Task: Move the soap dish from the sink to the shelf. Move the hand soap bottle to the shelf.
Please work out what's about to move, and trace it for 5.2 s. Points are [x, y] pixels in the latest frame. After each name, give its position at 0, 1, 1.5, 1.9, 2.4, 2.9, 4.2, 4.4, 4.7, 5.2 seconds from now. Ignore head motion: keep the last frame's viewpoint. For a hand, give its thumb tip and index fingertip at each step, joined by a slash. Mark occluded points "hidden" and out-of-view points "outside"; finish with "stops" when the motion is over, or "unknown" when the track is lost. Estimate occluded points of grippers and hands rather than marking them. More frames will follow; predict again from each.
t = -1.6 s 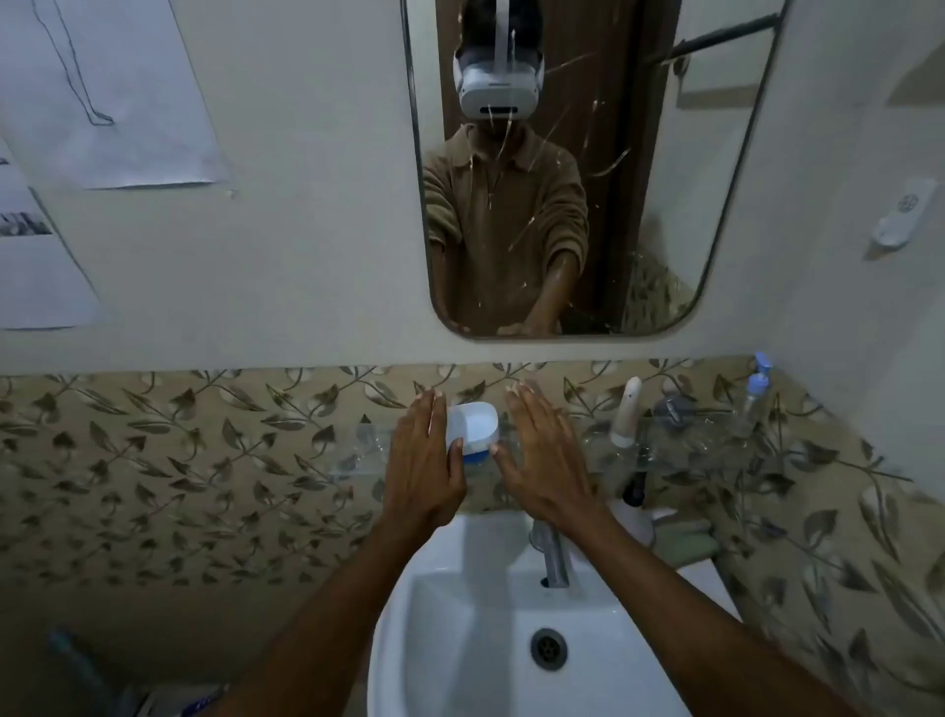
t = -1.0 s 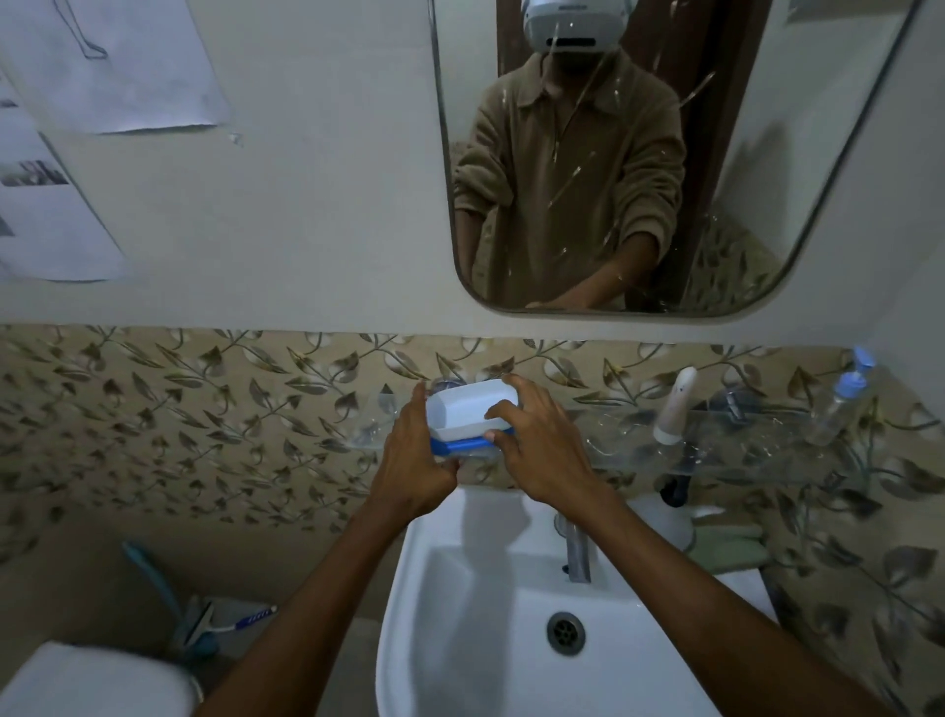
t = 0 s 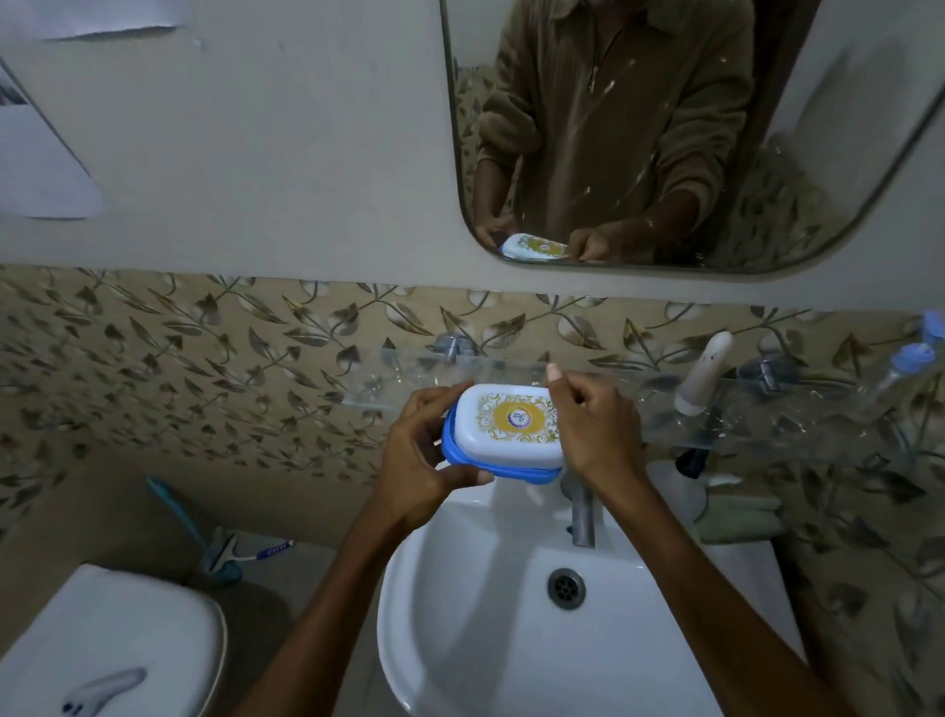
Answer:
white and blue soap dish: [506, 430] [458, 497] [441, 512] [452, 508] [461, 505] [455, 460] [456, 469] stops
small white tube: [703, 374] [703, 374] [703, 374] [703, 374] [703, 374] [703, 374] [703, 374] [703, 374] [708, 365] [625, 413]
left hand: [494, 475]/[472, 390] [443, 522]/[432, 452] [418, 520]/[414, 474] [430, 496]/[407, 460] [439, 487]/[441, 488] [437, 467]/[433, 458] [530, 455]/[547, 448] [605, 418]/[624, 408] [682, 388]/[706, 337] [597, 409]/[616, 396]
right hand: [554, 367]/[552, 414] [456, 482]/[467, 463] [475, 490]/[465, 484] [474, 504]/[474, 473] [458, 535]/[481, 486] [459, 490]/[470, 448] [557, 456]/[546, 452] [651, 425]/[640, 411] [686, 377]/[734, 349] [612, 418]/[639, 390]

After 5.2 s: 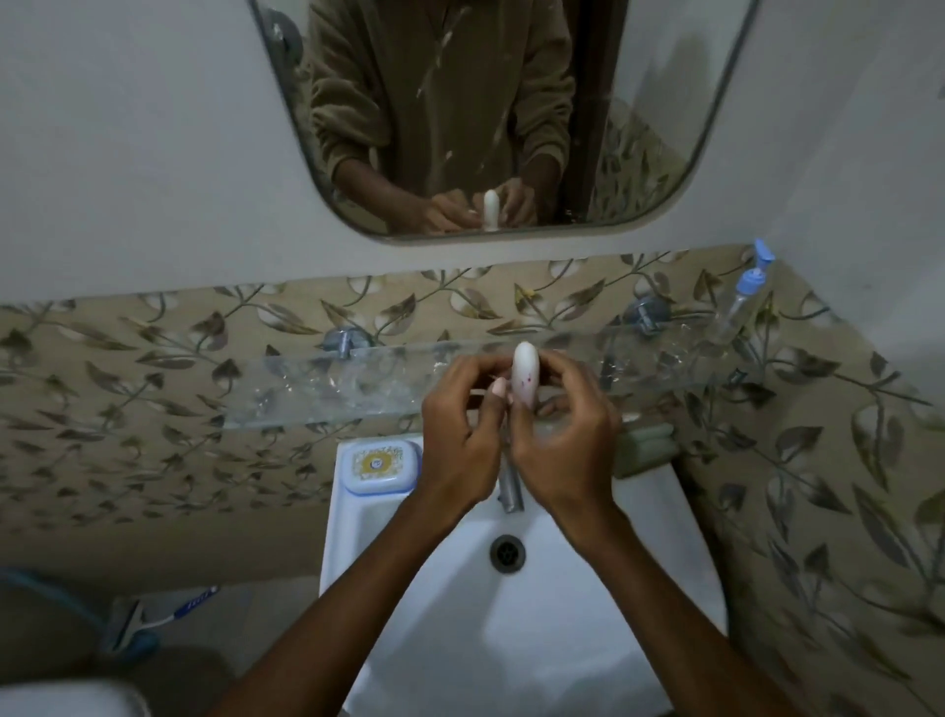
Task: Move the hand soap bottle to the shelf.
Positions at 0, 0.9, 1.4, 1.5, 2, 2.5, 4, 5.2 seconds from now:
small white tube: [524, 378] [425, 453] stops
clear soap bottle with blue pump: [743, 294] [743, 294] [743, 294] [743, 294] [743, 294] [732, 295] [454, 446] [455, 447]
left hand: [497, 380]/[512, 364] [423, 455]/[435, 450] [409, 467]/[408, 446] [409, 476]/[413, 457] [580, 408]/[602, 397] [678, 347]/[679, 298] [446, 497]/[446, 454] [469, 508]/[485, 481]
right hand: [512, 386]/[532, 353] [412, 454]/[417, 454] [424, 480]/[429, 456] [430, 476]/[436, 448] [613, 407]/[606, 385] [704, 317]/[748, 290] [456, 464]/[451, 448] [508, 494]/[490, 476]

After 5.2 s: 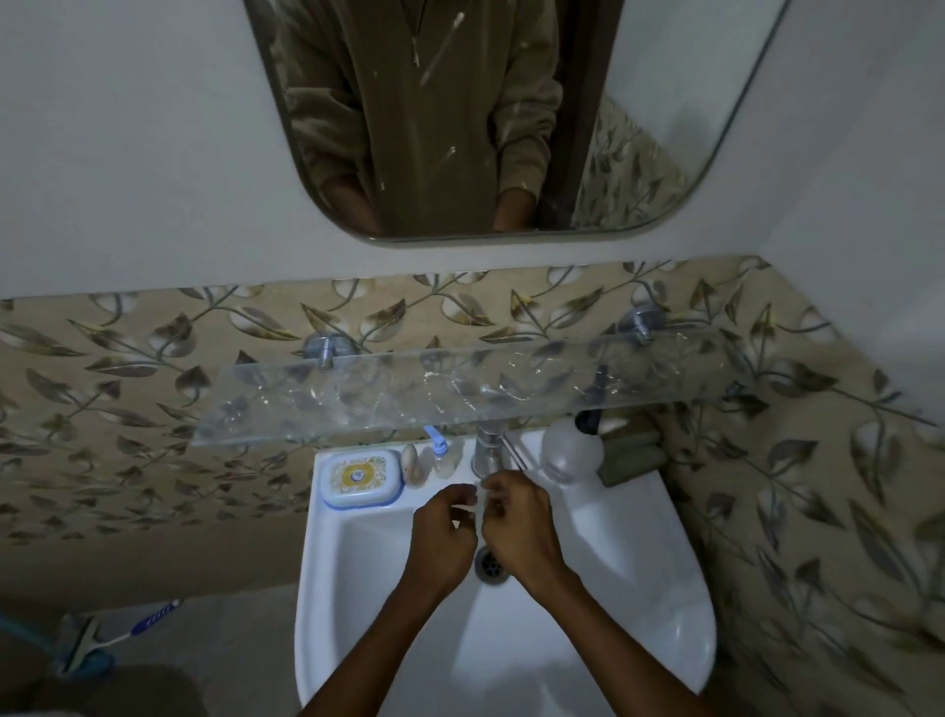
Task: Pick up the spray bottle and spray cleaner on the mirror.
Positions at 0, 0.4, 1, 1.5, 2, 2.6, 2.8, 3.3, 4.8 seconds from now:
white spray bottle with black trigger: [573, 445] [573, 445] [573, 445] [577, 448] [576, 457] [637, 524] [639, 514] [600, 381] outside
left hand: [460, 522]/[477, 493] [549, 531]/[568, 510] [621, 503]/[626, 488] [583, 465]/[574, 438] [583, 496]/[568, 437] [649, 589]/[634, 498] [658, 562]/[639, 482] [565, 327]/[577, 318] outside
right hand: [501, 507]/[482, 487] [586, 520]/[572, 504] [622, 457]/[623, 466] [579, 457]/[583, 416] [565, 441]/[577, 432] [639, 448]/[648, 448] [666, 414]/[669, 419] [630, 165]/[585, 215] unknown

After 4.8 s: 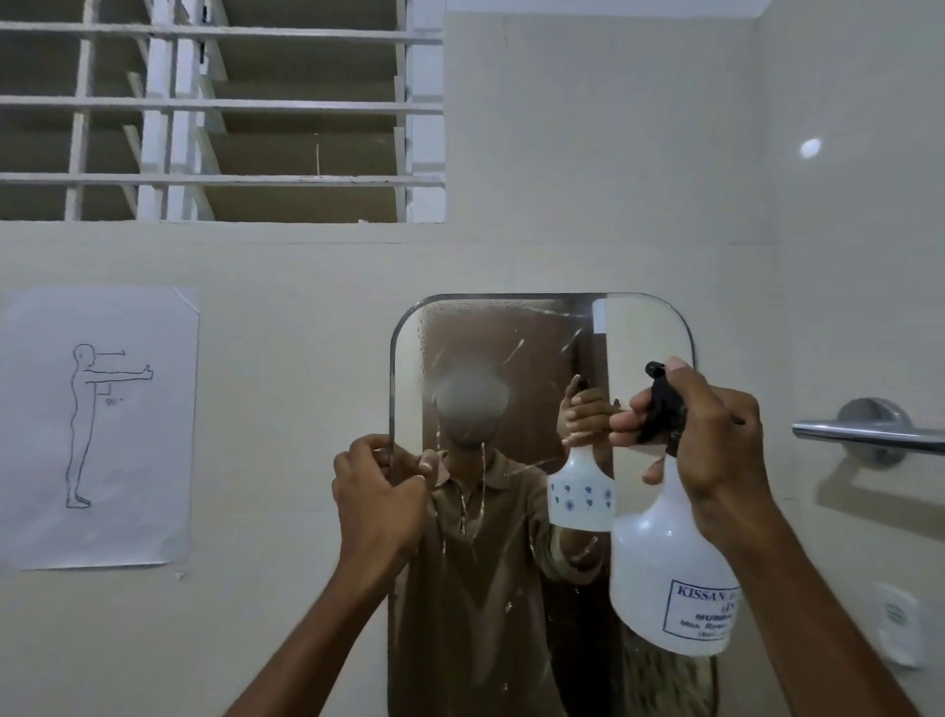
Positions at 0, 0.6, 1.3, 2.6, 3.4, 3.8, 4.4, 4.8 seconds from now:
white spray bottle with black trigger: [676, 547] [704, 625] [624, 715] outside outside outside outside outside
left hand: [431, 463]/[395, 442] [426, 489]/[402, 463] [417, 514]/[395, 473] [417, 615]/[394, 573] [415, 635]/[394, 589] [412, 679]/[394, 635] outside/[390, 669] outside/[393, 692]
right hand: [683, 357]/[635, 405] [692, 418]/[653, 476] [589, 493]/[560, 557] [580, 648]/outside [700, 658]/[670, 715] outside outside outside

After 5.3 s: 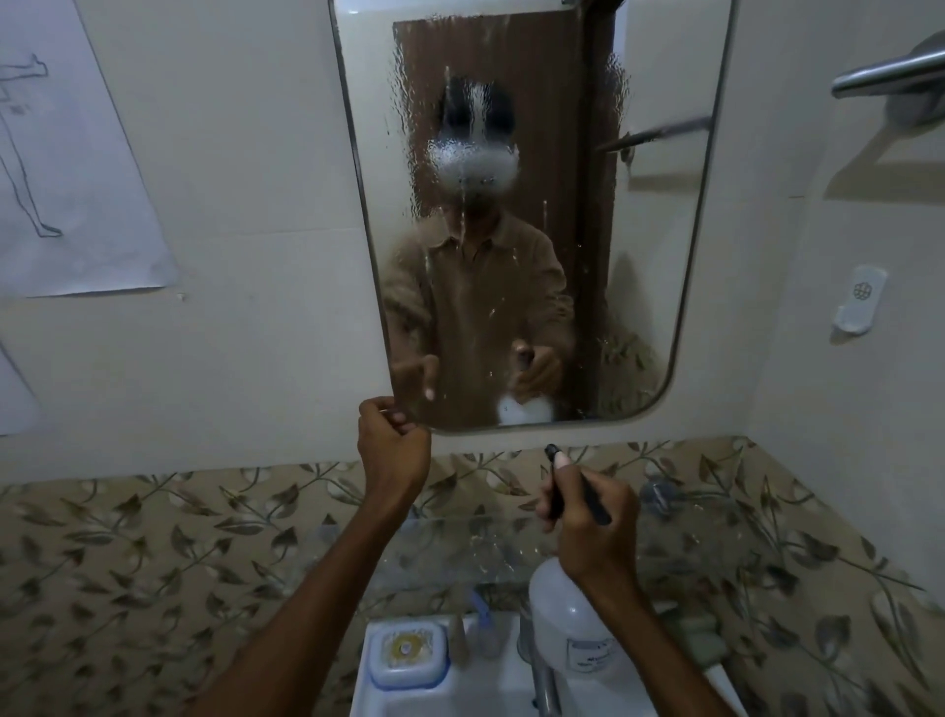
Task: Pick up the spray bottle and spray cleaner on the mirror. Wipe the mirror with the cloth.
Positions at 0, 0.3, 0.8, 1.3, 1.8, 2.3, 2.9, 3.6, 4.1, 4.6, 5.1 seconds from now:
white spray bottle with black trigger: [573, 600] [640, 584] [523, 659] outside outside outside outside outside outside [646, 658] [620, 622]
left hand: [416, 430]/[401, 402] [420, 432]/[403, 404] [359, 488]/[362, 461] [309, 620]/[298, 574] [403, 654]/[392, 596] [493, 653]/[495, 592] [582, 640]/[591, 590] [640, 634]/[644, 586] outside/[698, 700] outside/[625, 647] [639, 666]/[603, 604]
right hand: [563, 458]/[543, 496] [661, 442]/[628, 471] [511, 507]/[484, 529] [410, 575]/[414, 632] [504, 559]/[501, 615] [593, 565]/[587, 617] [710, 568]/[695, 617] [786, 574]/[762, 619] [687, 606]/[669, 615] [617, 644]/[629, 642] [595, 617]/[601, 601]

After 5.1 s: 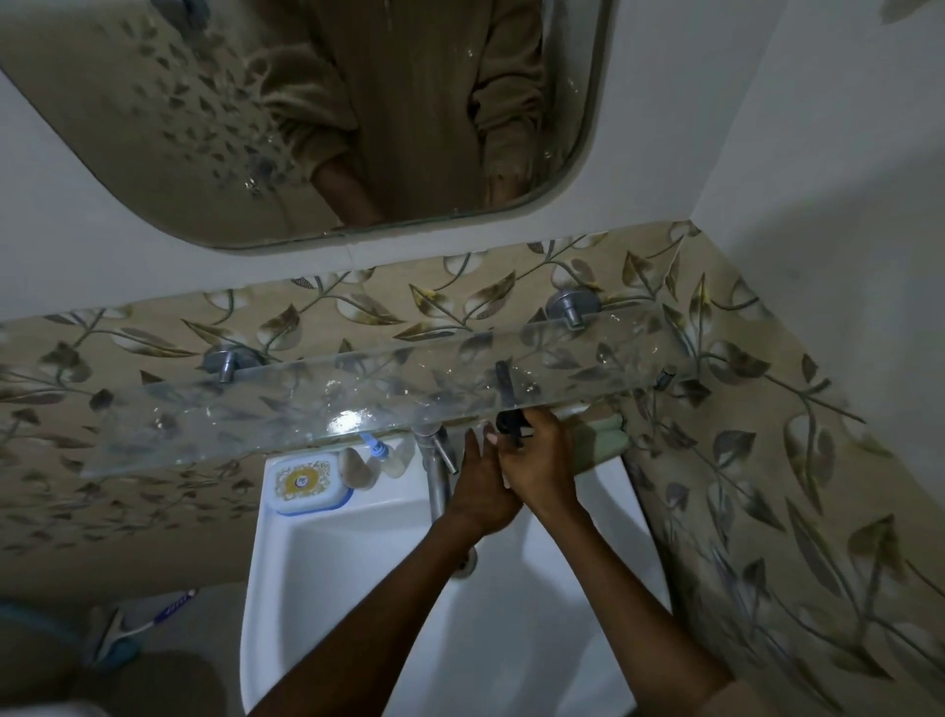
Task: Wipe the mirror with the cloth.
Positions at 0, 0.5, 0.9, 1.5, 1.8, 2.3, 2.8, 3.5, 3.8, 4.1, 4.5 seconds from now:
pale green cloth: [598, 441] [588, 438] [550, 493] [539, 500] [475, 457] [445, 464] [486, 256] outside outside hidden hidden
left hand: [534, 476]/[506, 422] [505, 504]/[481, 444] [542, 522]/[525, 471] [524, 475]/[526, 485] [463, 408]/[484, 415] [383, 387]/[386, 416] [296, 287]/[302, 275] unknown
right hand: [493, 438]/[500, 422] [570, 491]/[569, 452] [575, 478]/[556, 470] [576, 450]/[573, 440] [477, 435]/[483, 420] [482, 419]/[453, 416] [523, 206]/[458, 168] unknown

